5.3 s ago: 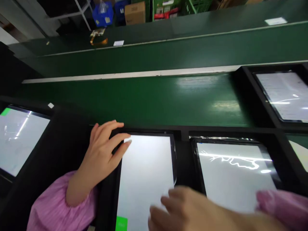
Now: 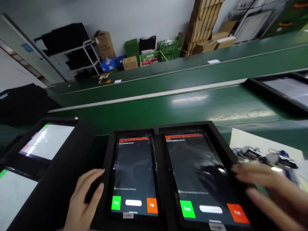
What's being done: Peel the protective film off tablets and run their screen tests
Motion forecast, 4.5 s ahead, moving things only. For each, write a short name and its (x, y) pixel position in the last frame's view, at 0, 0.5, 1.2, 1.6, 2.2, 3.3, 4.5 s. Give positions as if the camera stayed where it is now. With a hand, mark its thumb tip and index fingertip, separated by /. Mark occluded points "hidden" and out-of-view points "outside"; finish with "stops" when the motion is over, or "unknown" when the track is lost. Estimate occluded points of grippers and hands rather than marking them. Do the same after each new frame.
left hand: (101, 182)/(103, 170) (103, 227)/(109, 202) (111, 160)/(113, 149) (117, 148)/(122, 148) (119, 147)/(125, 144) (133, 154)/(133, 141) (143, 157)/(137, 143)
right hand: (239, 186)/(231, 176) (214, 230)/(199, 219) (194, 164)/(185, 152) (183, 152)/(181, 153) (178, 151)/(174, 143) (220, 152)/(207, 144) (199, 161)/(189, 148)

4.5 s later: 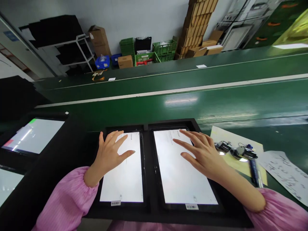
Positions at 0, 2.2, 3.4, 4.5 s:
black foam tray with two tablets: (151, 168) (151, 168) (145, 119) (185, 110)
left hand: (133, 149)/(128, 137) outside/(124, 189) (106, 136)/(99, 127) (111, 128)/(113, 128)
right hand: (182, 152)/(174, 141) (213, 205)/(191, 187) (196, 137)/(197, 127) (179, 130)/(178, 131)

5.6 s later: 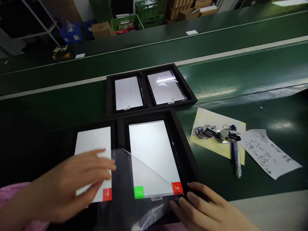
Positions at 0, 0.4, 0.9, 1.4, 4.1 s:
clear protective film: (135, 189) (147, 163) (149, 117) (149, 118) (150, 155)
left hand: (99, 177)/(116, 178) (126, 128)/(130, 122) (86, 129)/(85, 130) (111, 128)/(111, 126) outside

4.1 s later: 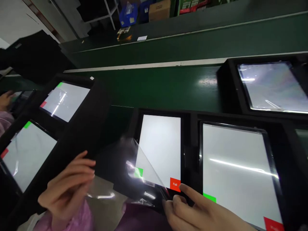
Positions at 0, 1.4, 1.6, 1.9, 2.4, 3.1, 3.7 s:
clear protective film: (128, 173) (158, 101) (161, 100) (165, 101) (174, 104) (181, 96) (158, 150)
left hand: (88, 176)/(95, 181) (143, 113)/(143, 115) (142, 112)/(144, 114) (143, 112)/(145, 113) (141, 110)/(143, 110) (123, 134)/(130, 125) (126, 197)/(134, 177)
right hand: (174, 222)/(166, 212) (199, 72)/(205, 73) (199, 73)/(205, 71) (201, 75)/(206, 73) (199, 92)/(207, 92) (209, 100)/(221, 102) outside/(201, 203)

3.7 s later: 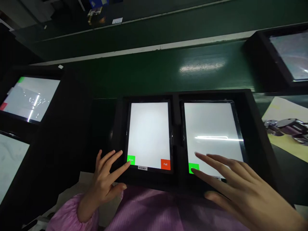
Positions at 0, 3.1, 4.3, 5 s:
right hand: (209, 191)/(190, 171) (185, 96)/(190, 99) (208, 154)/(197, 145) (198, 118)/(193, 113)

